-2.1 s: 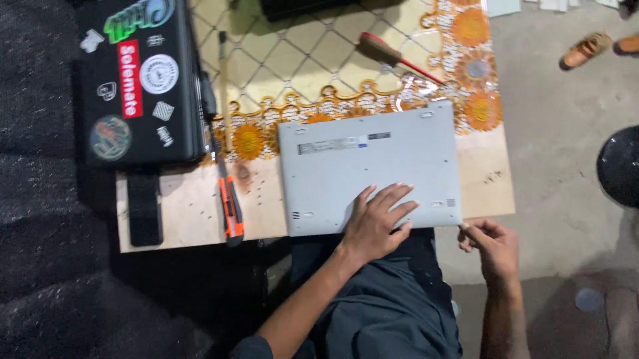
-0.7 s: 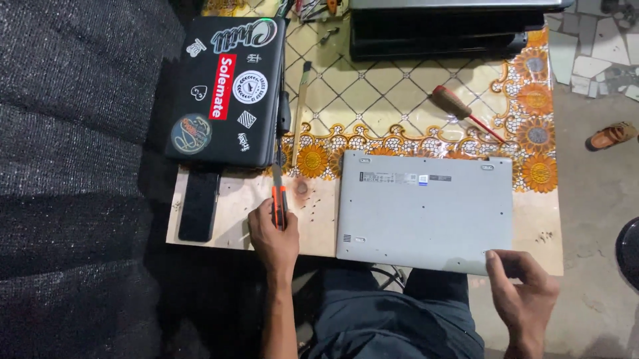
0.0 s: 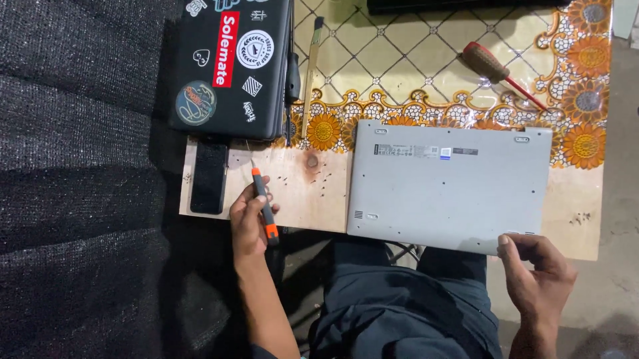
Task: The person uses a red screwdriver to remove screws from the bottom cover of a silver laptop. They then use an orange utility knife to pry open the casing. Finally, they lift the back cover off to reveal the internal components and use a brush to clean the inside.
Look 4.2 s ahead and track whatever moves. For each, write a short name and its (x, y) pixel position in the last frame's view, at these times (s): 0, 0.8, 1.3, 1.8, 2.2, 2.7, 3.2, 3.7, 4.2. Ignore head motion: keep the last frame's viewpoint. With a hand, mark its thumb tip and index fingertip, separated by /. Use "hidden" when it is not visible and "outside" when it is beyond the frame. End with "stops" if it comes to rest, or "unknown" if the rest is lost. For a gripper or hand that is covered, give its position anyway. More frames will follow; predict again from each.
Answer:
orange and black utility knife: (265, 202) (509, 311) (471, 299) (437, 256) (436, 261) (430, 258) (430, 260) (433, 262) (435, 265)
left hand: (263, 197)/(266, 180) (496, 315)/(495, 289) (466, 268)/(462, 277) (419, 240)/(421, 231) (426, 249)/(427, 236) (420, 243)/(424, 232) (421, 243)/(419, 225) stops
right hand: (506, 239)/(506, 241) (527, 280)/(512, 277) (468, 295)/(464, 264) (446, 279)/(455, 241) (435, 271)/(440, 292) (432, 275)/(427, 284) (431, 278)/(436, 291) (433, 283)/(425, 288) (433, 286)/(423, 288)

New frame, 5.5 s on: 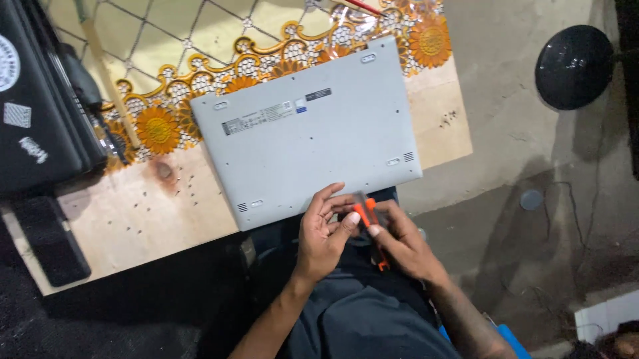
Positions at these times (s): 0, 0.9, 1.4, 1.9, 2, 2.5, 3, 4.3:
orange and black utility knife: (371, 228) (436, 223) (437, 225) (442, 209) (446, 203) (443, 200) (441, 198) (434, 193)
left hand: (356, 216)/(345, 187) (371, 189)/(382, 186) (371, 189)/(381, 184) (414, 198)/(420, 170) (410, 192)/(423, 160) (413, 179)/(417, 159) (415, 178)/(419, 158) (407, 183)/(423, 153)
right hand: (373, 227)/(365, 215) (433, 213)/(435, 174) (435, 212)/(430, 176) (438, 206)/(433, 180) (440, 201)/(435, 175) (436, 197)/(432, 172) (433, 195)/(428, 169) (432, 194)/(423, 171)

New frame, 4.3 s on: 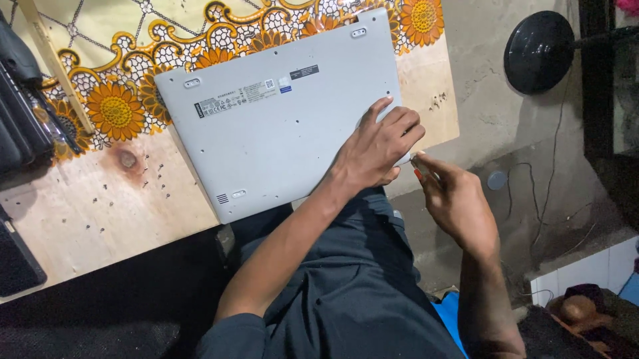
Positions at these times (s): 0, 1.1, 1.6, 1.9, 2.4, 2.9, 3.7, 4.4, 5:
orange and black utility knife: (427, 179) (421, 200) (422, 201) (419, 200) (427, 190) (428, 187) (425, 183) (418, 202) (414, 205)
left hand: (397, 169)/(415, 138) (388, 157)/(417, 150) (388, 158)/(419, 152) (389, 157)/(420, 149) (396, 162)/(418, 144) (398, 159)/(417, 144) (396, 157)/(423, 141) (395, 160)/(412, 153) (389, 160)/(419, 148)

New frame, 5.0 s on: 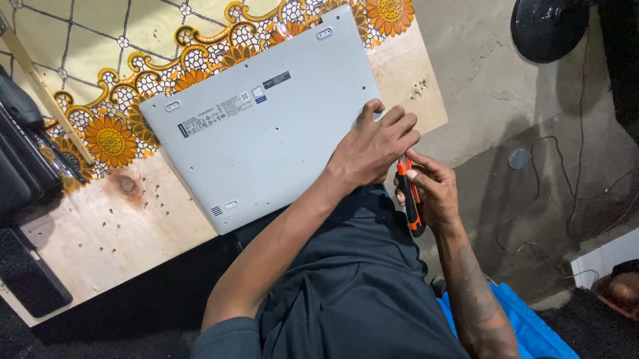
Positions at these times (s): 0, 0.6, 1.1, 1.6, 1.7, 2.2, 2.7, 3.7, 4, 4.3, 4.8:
orange and black utility knife: (410, 197) (408, 198) (446, 187) (393, 14) outside outside (379, 13) stops
left hand: (380, 155)/(407, 140) (390, 154)/(407, 144) (393, 150)/(406, 144) (390, 149)/(415, 137) (388, 155)/(417, 139) (410, 163)/(407, 147) (396, 165)/(406, 150) (409, 158)/(405, 148) (402, 157)/(408, 146) (391, 155)/(407, 142) (414, 147)/(414, 148)
right hand: (409, 174)/(406, 150) (408, 174)/(404, 153) (436, 166)/(440, 142) (389, 12)/outside (364, 1)/outside outside (401, 169)/(406, 157) (397, 151)/(393, 150) (390, 155)/(391, 154) stops

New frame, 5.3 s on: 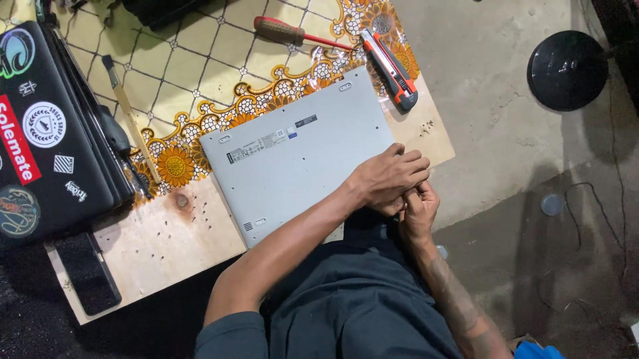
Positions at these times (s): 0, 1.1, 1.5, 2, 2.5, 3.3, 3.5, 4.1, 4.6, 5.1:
red screwdriver: (301, 36) (290, 33) (344, 60) (428, 100) (420, 96) (408, 96) (410, 97) (403, 92) (411, 99) (409, 97)
left hand: (396, 198)/(417, 180) (401, 197)/(411, 187) (398, 196)/(409, 182) (405, 194)/(419, 182) (402, 194)/(416, 183) (402, 194)/(412, 182) (403, 196)/(418, 178) (401, 195)/(416, 181) (413, 194)/(402, 190) (410, 193)/(406, 186)
right hand: (402, 183)/(403, 183) (290, 37)/outside (330, 28)/outside (414, 104)/(471, 76) (411, 98)/(462, 70) (387, 98)/(435, 69) (402, 90)/(444, 78) (380, 92)/(413, 63) (375, 117)/(383, 106) (373, 119)/(374, 108)

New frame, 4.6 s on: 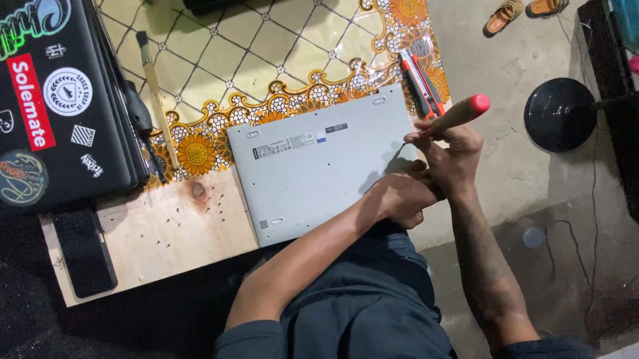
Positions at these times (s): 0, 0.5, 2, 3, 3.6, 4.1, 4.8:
red screwdriver: (443, 122) (442, 119) (440, 127) (433, 132) (443, 129) (442, 125) (449, 125)
right hand: (408, 134)/(418, 124) (408, 136)/(410, 125) (416, 137)/(417, 127) (409, 140)/(417, 138) (425, 137)/(424, 134) (415, 139)/(417, 127) (419, 134)/(424, 128)

